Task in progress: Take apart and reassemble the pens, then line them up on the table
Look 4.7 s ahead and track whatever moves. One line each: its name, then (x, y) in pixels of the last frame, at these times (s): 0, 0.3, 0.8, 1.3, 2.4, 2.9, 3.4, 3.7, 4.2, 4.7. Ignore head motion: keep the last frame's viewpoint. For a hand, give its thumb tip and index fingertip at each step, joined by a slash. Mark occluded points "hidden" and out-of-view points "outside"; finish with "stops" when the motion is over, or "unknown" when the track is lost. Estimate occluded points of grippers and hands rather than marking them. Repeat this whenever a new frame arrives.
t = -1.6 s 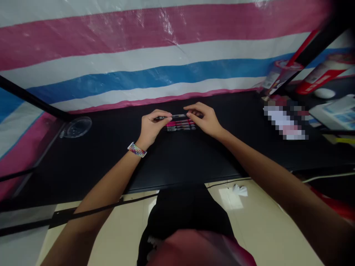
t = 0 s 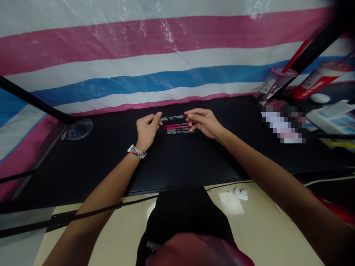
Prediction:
black gel pen: (174, 117) (175, 119) (177, 114) (176, 114) (177, 109) (177, 110) (178, 110) (178, 112) (178, 114) (176, 114)
left hand: (161, 111)/(161, 127) (163, 112)/(164, 122) (167, 116)/(163, 116) (167, 116)/(162, 115) (159, 114)/(157, 110) (158, 113)/(157, 110) (161, 115)/(160, 112) (165, 115)/(163, 114) (167, 115)/(165, 112) (168, 120)/(164, 108)
right hand: (187, 115)/(185, 114) (187, 117)/(188, 114) (189, 114)/(191, 113) (190, 113)/(191, 112) (198, 110)/(199, 107) (198, 109)/(200, 106) (197, 109)/(198, 106) (193, 111)/(194, 109) (190, 113)/(191, 111) (190, 113)/(191, 111)

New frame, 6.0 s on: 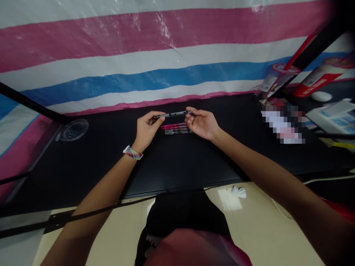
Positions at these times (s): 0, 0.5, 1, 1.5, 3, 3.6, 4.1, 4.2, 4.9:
black gel pen: (175, 114) (175, 113) (175, 113) (176, 113) (177, 122) stops
black gel pen with gray grip: (177, 132) (177, 132) (177, 132) (177, 132) (177, 132) (177, 134) (177, 136) (178, 136) (177, 122)
left hand: (166, 117)/(165, 115) (166, 117)/(166, 115) (168, 118)/(167, 116) (167, 117)/(167, 115) (164, 123)/(167, 123) (163, 122)/(166, 123) (163, 121)/(166, 123) (164, 121)/(165, 120) (169, 125)/(170, 123)
right hand: (192, 113)/(188, 108) (193, 111)/(187, 108) (194, 110)/(188, 107) (195, 108)/(187, 107) (191, 120)/(186, 121) (182, 130)/(180, 132) (181, 137)/(181, 138) (181, 137)/(180, 138) (181, 119)/(182, 121)

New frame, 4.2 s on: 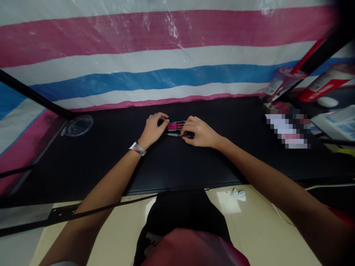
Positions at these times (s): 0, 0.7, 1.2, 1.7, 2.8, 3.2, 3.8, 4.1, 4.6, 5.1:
black gel pen with gray grip: (181, 135) (181, 122) (179, 119) (180, 119) (179, 114) (177, 113) (178, 110) stops
left hand: (167, 120)/(169, 119) (173, 124)/(174, 122) (170, 121)/(170, 121) (170, 121)/(170, 120) (165, 114)/(165, 122) (166, 117)/(164, 113) (162, 113)/(164, 110) (161, 113)/(160, 110) stops
right hand: (184, 137)/(183, 138) (186, 119)/(186, 121) (190, 115)/(189, 116) (188, 118)/(189, 116) (192, 112)/(192, 110) (193, 112)/(193, 110) (195, 111)/(195, 108) (198, 109)/(199, 107) (199, 108)/(200, 106) (201, 108)/(201, 106)

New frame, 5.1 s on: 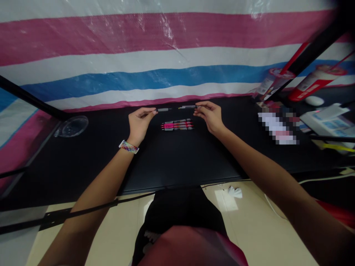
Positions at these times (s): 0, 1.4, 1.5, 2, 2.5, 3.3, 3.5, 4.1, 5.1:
left hand: (157, 112)/(156, 109) (162, 113)/(164, 112) (164, 115)/(164, 110) (167, 119)/(164, 107) (166, 118)/(165, 116) stops
right hand: (197, 108)/(197, 105) (188, 113)/(188, 111) (188, 113)/(188, 111) (188, 113)/(188, 110) (189, 112)/(188, 110) (188, 114)/(187, 112) (189, 114)/(188, 111) (194, 110)/(188, 106) (196, 107)/(187, 106)

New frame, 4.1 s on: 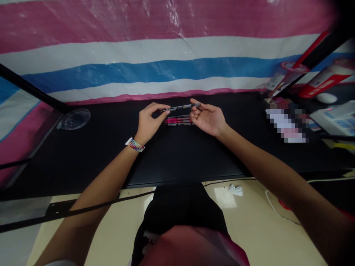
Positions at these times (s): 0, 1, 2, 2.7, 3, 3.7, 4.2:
right hand: (199, 104)/(193, 100) (201, 101)/(192, 100) (191, 107)/(188, 107) (196, 103)/(189, 104) (197, 101)/(191, 103) (192, 103)/(189, 105) (192, 110)/(189, 108)

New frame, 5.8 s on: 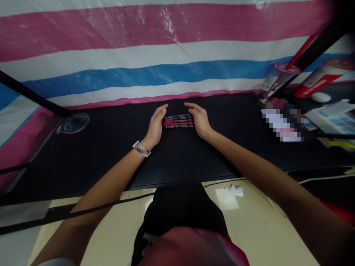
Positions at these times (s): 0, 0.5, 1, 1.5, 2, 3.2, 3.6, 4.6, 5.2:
black gel pen with clear barrel: (178, 126) (178, 126) (178, 126) (178, 128) (178, 114) (175, 110) (176, 112) (177, 109) (178, 107)
left hand: (165, 108)/(170, 105) (165, 110)/(168, 109) (168, 112)/(170, 112) (171, 114)/(172, 112) (172, 115)/(172, 114) (169, 111)/(167, 113) (169, 111)/(166, 115) (166, 110)/(166, 111) (160, 110)/(160, 107)
right hand: (188, 109)/(182, 105) (180, 122)/(178, 126) (178, 130)/(174, 131) (177, 128)/(173, 130) (184, 110)/(185, 114) (187, 109)/(187, 105) (187, 108)/(188, 106) (191, 106)/(191, 105) (196, 104)/(196, 103)

